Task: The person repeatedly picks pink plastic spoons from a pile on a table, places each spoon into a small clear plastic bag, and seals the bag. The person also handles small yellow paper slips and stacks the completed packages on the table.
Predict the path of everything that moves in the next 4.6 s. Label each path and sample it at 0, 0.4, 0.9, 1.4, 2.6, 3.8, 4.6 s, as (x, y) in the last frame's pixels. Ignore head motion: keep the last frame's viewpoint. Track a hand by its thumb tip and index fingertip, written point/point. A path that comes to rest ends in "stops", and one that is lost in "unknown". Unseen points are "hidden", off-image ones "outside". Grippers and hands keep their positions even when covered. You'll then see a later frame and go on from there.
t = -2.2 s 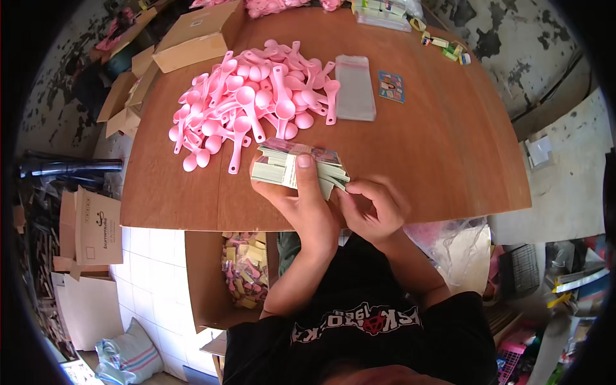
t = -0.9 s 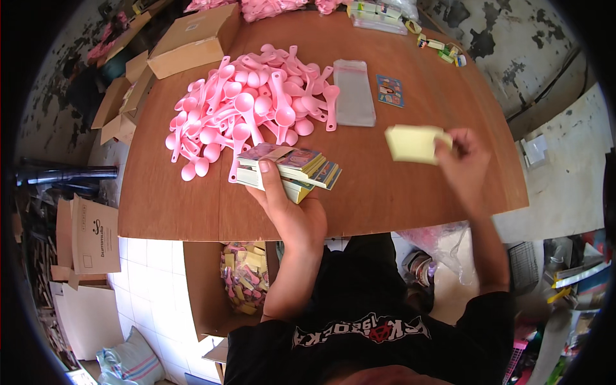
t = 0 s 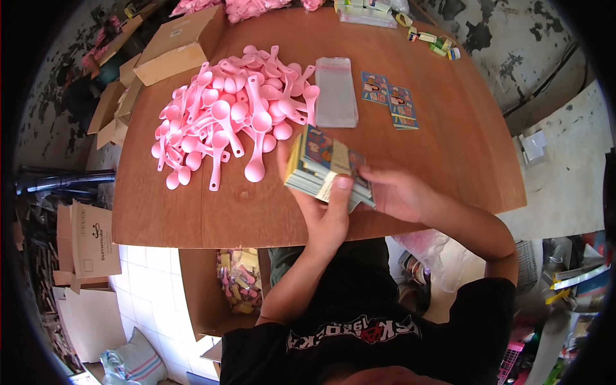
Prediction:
thick stack of printed cards: (327, 169) (346, 169) (347, 164) (357, 159) (351, 164) stops
small bunch of printed cards: (403, 108) (403, 108) (403, 108) (403, 108) (397, 83) (407, 96) (352, 164)
thin pile of blue printed cards: (375, 88) (375, 88) (375, 88) (375, 88) (374, 85) (394, 95) (350, 159)
left hand: (345, 175)/(280, 145) (341, 189)/(321, 149) (337, 181)/(319, 135) (340, 159)/(341, 118) (360, 114)/(370, 96) (350, 99)/(366, 85) (330, 175)/(314, 122)
right hand: (363, 163)/(337, 174) (366, 181)/(361, 148) (361, 175)/(362, 134) (378, 126)/(380, 120) (388, 78)/(383, 76) (412, 100)/(404, 80) (361, 158)/(343, 138)

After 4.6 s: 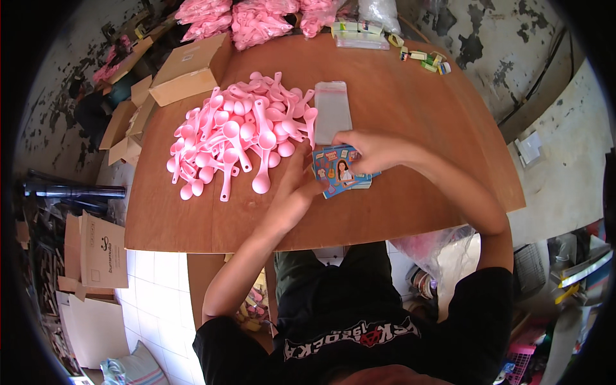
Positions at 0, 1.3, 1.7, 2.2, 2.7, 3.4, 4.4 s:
thick stack of printed cards: (348, 179) (338, 173) (352, 161) (356, 168) (353, 163) (351, 162) (371, 122)
left hand: (325, 184)/(310, 139) (342, 161)/(327, 139) (349, 174)/(335, 129) (350, 187)/(338, 140) (347, 180)/(330, 136) (343, 181)/(323, 137) (356, 117)/(362, 92)
right hand: (355, 169)/(338, 153) (351, 185)/(331, 143) (368, 180)/(350, 147) (364, 187)/(365, 143) (376, 193)/(370, 150) (364, 181)/(373, 134) (376, 129)/(380, 119)

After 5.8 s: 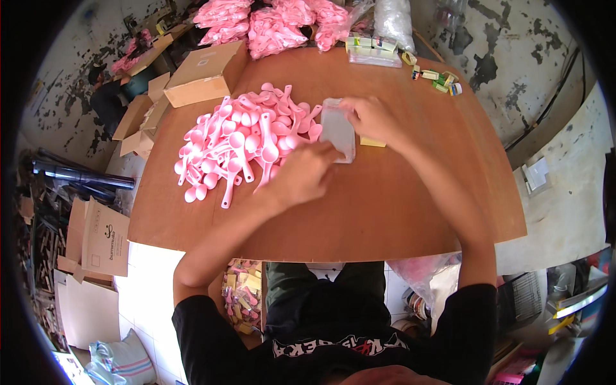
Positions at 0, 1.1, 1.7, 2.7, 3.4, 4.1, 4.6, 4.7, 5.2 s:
stack of clear plastic bags: (338, 130) (345, 128) (333, 100) (339, 130) stops
clear plastic bag: hidden hidden hidden hidden (315, 153) (325, 167) (330, 173) (331, 173) (326, 176)
blue card with yellow back: hidden hidden hidden hidden (371, 120) (372, 128) (359, 141) (349, 148) (327, 172)
left hand: (329, 171)/(341, 154) (355, 194)/(350, 176) (330, 117)/(337, 115) (312, 142)/(311, 122) (323, 148)/(326, 141) (324, 164)/(325, 164) (324, 173)/(328, 167) stops
right hand: (351, 115)/(345, 107) (350, 113)/(349, 99) (366, 97)/(365, 84) (352, 155)/(357, 148) (376, 134)/(373, 127) (394, 120)/(395, 116) (379, 132)/(381, 129) (380, 132)/(381, 129) (341, 158)/(343, 152)

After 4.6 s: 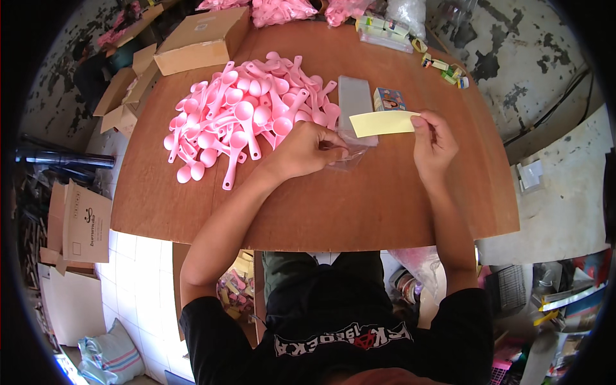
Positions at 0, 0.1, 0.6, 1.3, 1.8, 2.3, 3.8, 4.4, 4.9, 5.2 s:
clear plastic bag: (346, 154) (348, 154) (344, 157) (343, 150) (354, 156) (320, 164) hidden (273, 183) (263, 182) (286, 186)
blue card with yellow back: (385, 123) (374, 129) (350, 153) (342, 153) (328, 157) (311, 161) hidden (256, 177) (244, 178) (263, 180)
pink plastic spoon: hidden hidden hidden hidden hidden hidden (371, 103) (353, 102) (339, 194) (311, 183)
left hand: (341, 154)/(344, 147) (341, 156)/(344, 149) (346, 154)/(348, 146) (346, 146)/(356, 132) (336, 161)/(372, 136) (297, 160)/(330, 146) unknown
right hand: (408, 117)/(410, 114) (409, 117)/(411, 114) (367, 139)/(370, 133) (358, 161)/(358, 149) (354, 190)/(346, 174) (351, 195)/(341, 184) (370, 82)/(363, 72) (366, 123)/(374, 122) (369, 207)/(369, 203) (347, 196)/(338, 168)

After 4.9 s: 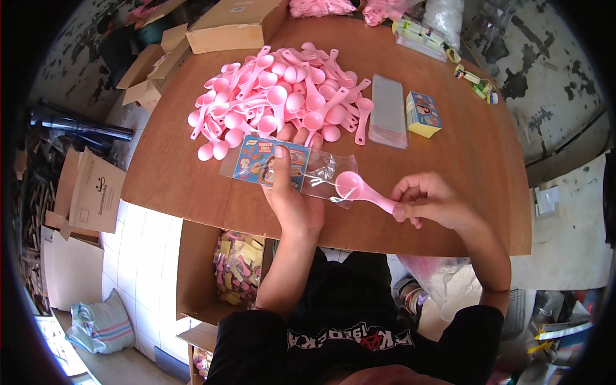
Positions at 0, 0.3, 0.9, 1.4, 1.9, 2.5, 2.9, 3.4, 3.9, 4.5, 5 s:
clear plastic bag: (291, 169) (315, 176) (393, 126) (379, 186) (385, 198) (368, 182) (383, 180) (351, 184) (350, 194) (332, 211) hidden
blue card with yellow back: (271, 163) (292, 167) (384, 132) (374, 206) (368, 205) (360, 205) (377, 203) (349, 198) (348, 200) (330, 217) hidden
pink plastic spoon: (366, 193) (340, 177) (397, 131) (381, 198) (376, 195) (370, 191) (394, 185) (364, 173) (361, 173) (343, 189) hidden
left hand: (276, 149)/(285, 127) (313, 156)/(313, 138) (362, 169)/(323, 122) (372, 163)/(377, 150) (376, 188)/(387, 168) (352, 163)/(351, 151) (374, 159)/(375, 151) (330, 163)/(332, 154) (321, 172)/(334, 165) (318, 215)/(317, 180) (254, 273)/(249, 255)
right hand: (394, 209)/(394, 206) (375, 195)/(369, 166) (415, 115)/(414, 115) (398, 156)/(405, 142) (407, 168)/(407, 166) (500, 151)/(500, 146) (387, 189)/(386, 159) (377, 167)/(368, 158) (381, 176)/(368, 172) (361, 213)/(350, 184) (392, 133)/(395, 133)

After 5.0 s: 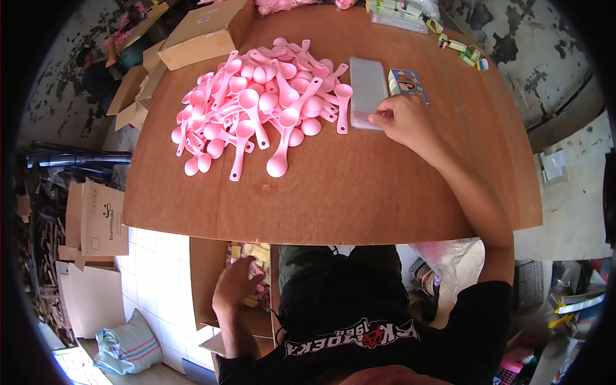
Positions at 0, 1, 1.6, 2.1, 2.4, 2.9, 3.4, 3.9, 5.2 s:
clear plastic bag: (369, 93) (369, 84) (339, 155) (338, 168) (332, 174) (342, 178) (354, 168) (326, 165) (265, 194)
blue card with yellow back: hidden hidden (407, 87) (382, 113) (363, 135) (343, 182) (328, 175) (311, 167) (229, 188)
left hand: (259, 277)/(252, 260) (350, 133)/(360, 107) (335, 148)/(337, 130) (340, 153)/(338, 131) (342, 161)/(335, 128) (349, 163)/(348, 135) (363, 172)/(370, 151) (324, 187)/(353, 170) (228, 176)/(237, 149)
right hand: (376, 116)/(380, 115) (392, 105)/(394, 105) (417, 106)/(414, 94) (419, 105)/(417, 102) (394, 120)/(392, 115) (363, 167)/(360, 154) (359, 186)/(350, 168) (381, 166)/(375, 157) (345, 114)/(347, 101)

